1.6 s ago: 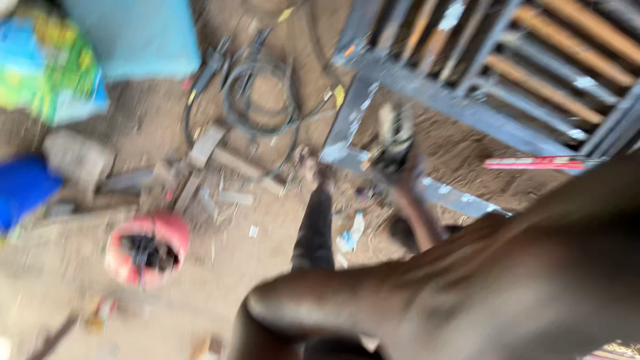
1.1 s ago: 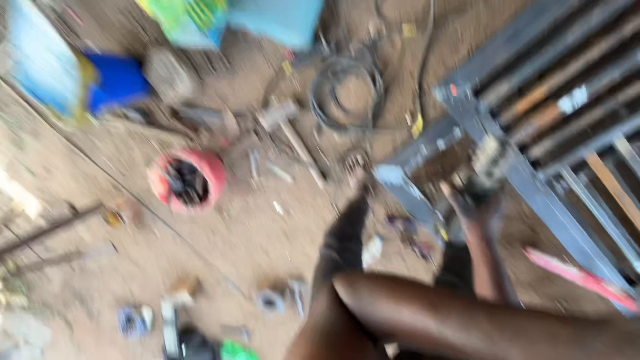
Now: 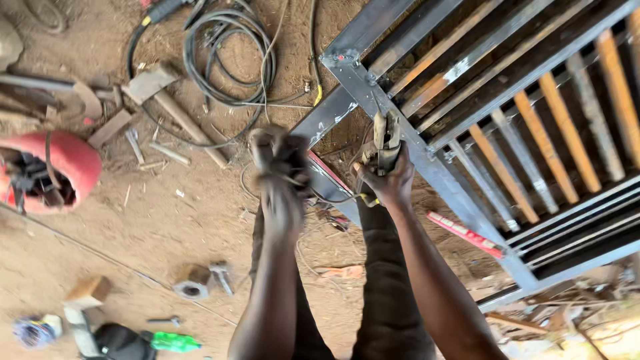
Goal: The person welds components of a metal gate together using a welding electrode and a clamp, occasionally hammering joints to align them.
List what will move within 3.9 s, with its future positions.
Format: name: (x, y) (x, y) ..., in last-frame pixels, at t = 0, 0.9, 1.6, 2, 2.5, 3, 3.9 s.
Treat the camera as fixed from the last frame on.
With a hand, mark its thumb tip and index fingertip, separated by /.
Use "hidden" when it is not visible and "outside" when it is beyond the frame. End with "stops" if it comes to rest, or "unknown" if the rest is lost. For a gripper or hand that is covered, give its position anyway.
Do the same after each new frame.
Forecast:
welding electrode holder clamp: (385, 148) (366, 125) (363, 124) (364, 122) stops
left hand: (282, 160)/(302, 156) (329, 106)/(329, 112) (332, 103)/(327, 105) (333, 104)/(328, 107) (335, 104)/(329, 108) (326, 109)/(321, 118) (321, 111)/(316, 119)
right hand: (360, 166)/(386, 142) (344, 131)/(366, 121) (342, 131)/(362, 121) (344, 130)/(363, 120) stops

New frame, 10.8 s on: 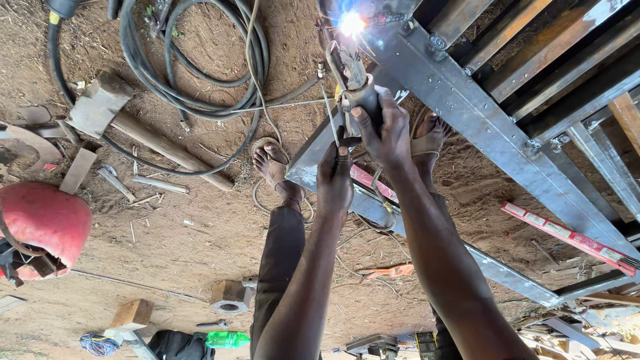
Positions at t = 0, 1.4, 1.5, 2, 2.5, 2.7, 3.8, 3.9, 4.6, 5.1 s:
left hand: (344, 147)/(353, 139) (345, 147)/(347, 132) (345, 147)/(347, 135) (344, 148)/(345, 135) (342, 150)/(354, 142) (342, 146)/(350, 134) (338, 145)/(338, 129) stops

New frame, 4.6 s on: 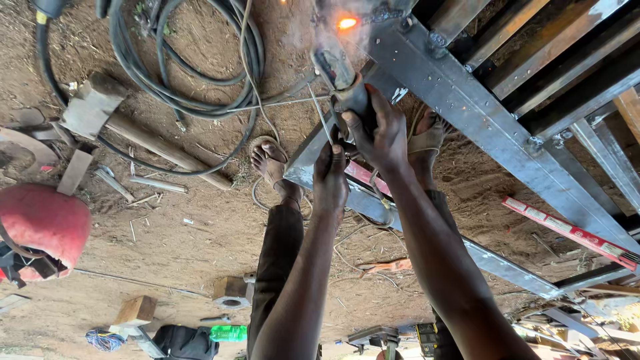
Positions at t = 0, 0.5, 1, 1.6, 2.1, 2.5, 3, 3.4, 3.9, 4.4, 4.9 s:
welding electrode holder clamp: (349, 90) (351, 85) (347, 88) (347, 86) (348, 83) (350, 94) (345, 90) (339, 93) (331, 96) (323, 99) (306, 107)
thin welding rod: (320, 114) (323, 113) (321, 116) (323, 115) (325, 115) (328, 119) (324, 115) (315, 118) (305, 122) (294, 127) (267, 143)
left hand: (338, 146)/(338, 132) (340, 145)/(340, 127) (337, 146)/(337, 129) (340, 144)/(339, 125) (341, 145)/(356, 148) (342, 146)/(353, 141) (340, 145)/(345, 133) (339, 151)/(342, 137) (335, 148)/(340, 139) (313, 150)/(321, 141) (288, 169)/(305, 171)
right hand: (343, 112)/(364, 83) (347, 107)/(364, 80) (344, 110)/(361, 83) (344, 108)/(358, 85) (342, 104)/(356, 83) (341, 108)/(356, 86) (341, 116)/(362, 90) (346, 112)/(365, 81) (343, 112)/(357, 85) (330, 128)/(336, 97) (313, 139)/(318, 115)

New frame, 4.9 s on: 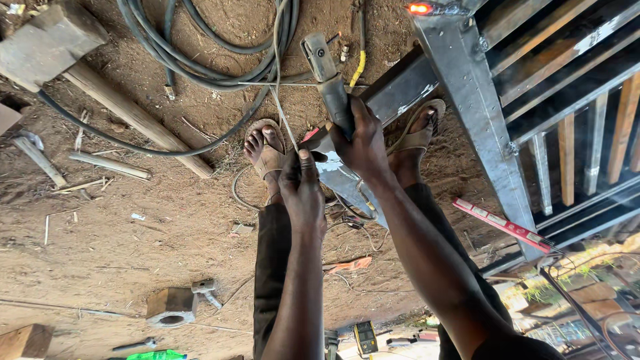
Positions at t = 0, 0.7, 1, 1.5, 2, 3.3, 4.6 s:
welding electrode holder clamp: (331, 87) (369, 78) (361, 93) (384, 140) (385, 130) (423, 125) (419, 135)
thin welding rod: (284, 119) (289, 125) (285, 123) (286, 125) (307, 119) (368, 45) (358, 51)
left hand: (304, 151)/(321, 156) (306, 155)/(321, 156) (299, 156)/(313, 155) (301, 155)/(314, 156) (318, 157)/(324, 154) (331, 69)/(337, 68) (323, 51)/(324, 49)
right hand: (332, 123)/(344, 98) (360, 112)/(380, 96) (360, 127)/(375, 110) (382, 171)/(398, 157) (384, 166)/(400, 148) (410, 158)/(428, 147) (406, 166)/(423, 150)

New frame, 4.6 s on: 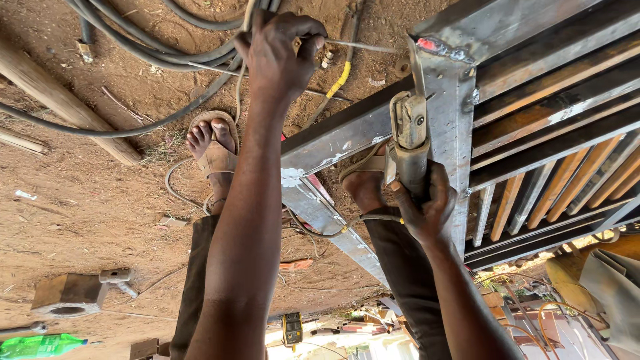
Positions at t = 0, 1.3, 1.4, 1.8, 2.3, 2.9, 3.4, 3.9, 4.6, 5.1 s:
welding electrode holder clamp: (412, 152) (437, 162) (441, 169) (449, 169) (449, 175) (426, 166) (437, 162) (447, 162) (504, 191) (590, 222)
thin welding rod: (360, 46) (393, 138) (399, 146) (485, 214) (436, 175) hidden hidden hidden (412, 131) (391, 148)
left hand: (319, 37)/(321, 36) (378, 172)/(377, 163) (385, 178)/(382, 170) (470, 224)/(463, 208) (409, 187)/(408, 185) (412, 45)/(420, 42) unknown
right hand: (395, 183)/(414, 168) (422, 188)/(434, 178) (429, 192)/(431, 179) (444, 193)/(443, 175) (437, 200)/(432, 175) (418, 184)/(412, 174) (429, 175)/(420, 163) (438, 172)/(433, 158) (500, 213)/(482, 188) (576, 268)/(570, 217)

